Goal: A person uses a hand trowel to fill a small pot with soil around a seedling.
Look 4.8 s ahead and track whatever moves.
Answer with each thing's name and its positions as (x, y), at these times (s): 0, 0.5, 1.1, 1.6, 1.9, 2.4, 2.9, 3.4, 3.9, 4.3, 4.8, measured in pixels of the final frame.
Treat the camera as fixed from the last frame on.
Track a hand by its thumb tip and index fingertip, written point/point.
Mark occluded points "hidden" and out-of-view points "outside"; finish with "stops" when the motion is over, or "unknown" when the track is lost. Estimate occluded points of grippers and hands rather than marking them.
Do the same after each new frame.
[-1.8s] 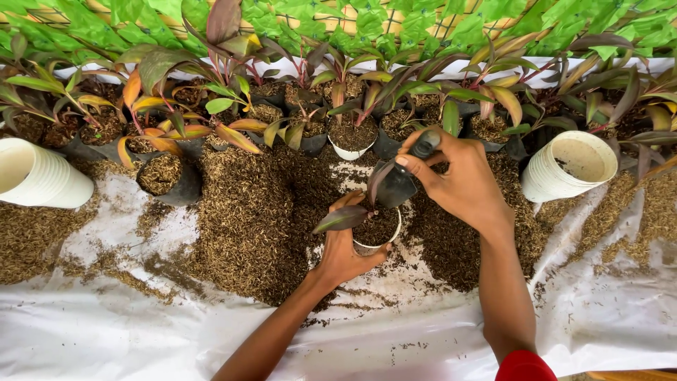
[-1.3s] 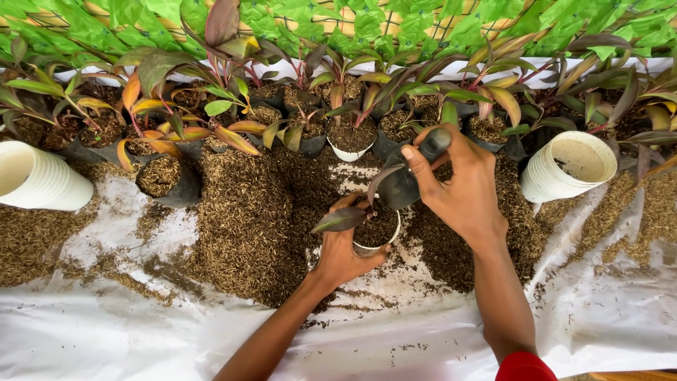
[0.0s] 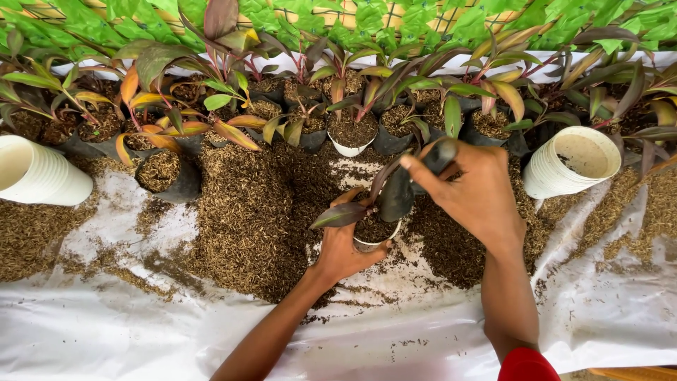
dark hand trowel: (410, 181) (408, 178) (417, 175) (414, 181) (412, 189) (411, 189) (411, 191) (404, 197) (411, 192) (401, 198) (407, 194)
left hand: (386, 246)/(372, 205) (388, 247)/(371, 205) (388, 247)/(370, 203) (388, 246)/(370, 205) (388, 249)/(370, 206) (388, 244)/(368, 210) (383, 248)/(362, 201) (387, 245)/(356, 194) stops
right hand: (407, 158)/(419, 167) (406, 156)/(419, 169) (414, 151)/(425, 157) (410, 155)/(425, 165) (411, 164)/(423, 175) (400, 161)/(422, 180) (404, 163)/(421, 181) (396, 169)/(415, 188) (408, 153)/(421, 177) (392, 172)/(412, 193) (394, 165)/(417, 189)

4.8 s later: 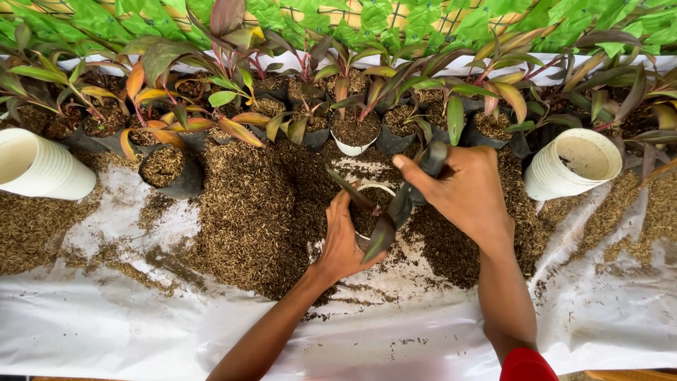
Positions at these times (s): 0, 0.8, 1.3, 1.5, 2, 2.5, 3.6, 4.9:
small white pot with purple-leaved seedling: (371, 214) (371, 212) (371, 211) (371, 210) (375, 210) (385, 224) (377, 217) (373, 214)
dark hand trowel: (410, 190) (419, 188) (410, 191) (428, 182) (423, 153) (417, 172) (377, 160) (400, 158)
left hand: (391, 247)/(356, 190) (386, 241)/(357, 191) (383, 237)/(355, 190) (381, 238)/(356, 192) (387, 234)/(364, 198) (396, 259)/(373, 212) (386, 246)/(360, 199) (379, 246)/(347, 187)
right hand: (398, 162)/(420, 186) (408, 146)/(428, 176) (392, 174)/(416, 191) (421, 146)/(440, 168) (425, 127)/(434, 139) (445, 175)/(436, 164) (411, 161)/(398, 152) (437, 159)/(423, 148)

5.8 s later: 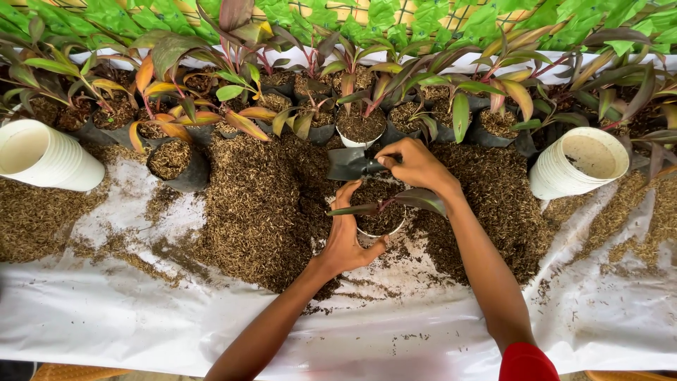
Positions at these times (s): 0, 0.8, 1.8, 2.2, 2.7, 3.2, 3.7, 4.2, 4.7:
dark hand trowel: (364, 164) (354, 170) (390, 155) (446, 167) (448, 207) (450, 206) (417, 173) (354, 176) (356, 169)
right hand: (384, 164)/(374, 164) (380, 166)/(367, 166) (429, 150)/(414, 146) (488, 156)/(471, 151) (480, 185)/(466, 194) (486, 180)/(472, 192) (451, 166)/(439, 165) (380, 174)/(366, 173) (399, 171)/(381, 165)

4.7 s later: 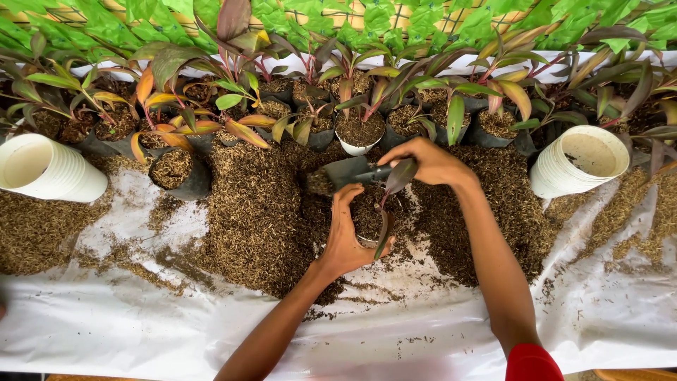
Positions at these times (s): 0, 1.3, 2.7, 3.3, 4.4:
small white pot with purple-leaved seedling: (378, 217) (374, 215) (371, 214) (372, 213) (364, 210)
dark hand trowel: (357, 174) (407, 157) (390, 168) (390, 162) (388, 169)
left hand: (392, 240)/(364, 189) (380, 241)/(353, 183) (377, 235)/(344, 184) (384, 239)/(361, 187) (374, 237)/(349, 173)
right hand: (399, 174)/(381, 169) (454, 157)/(432, 140) (412, 169)/(401, 163) (418, 162)/(404, 159) (403, 162)/(393, 162)

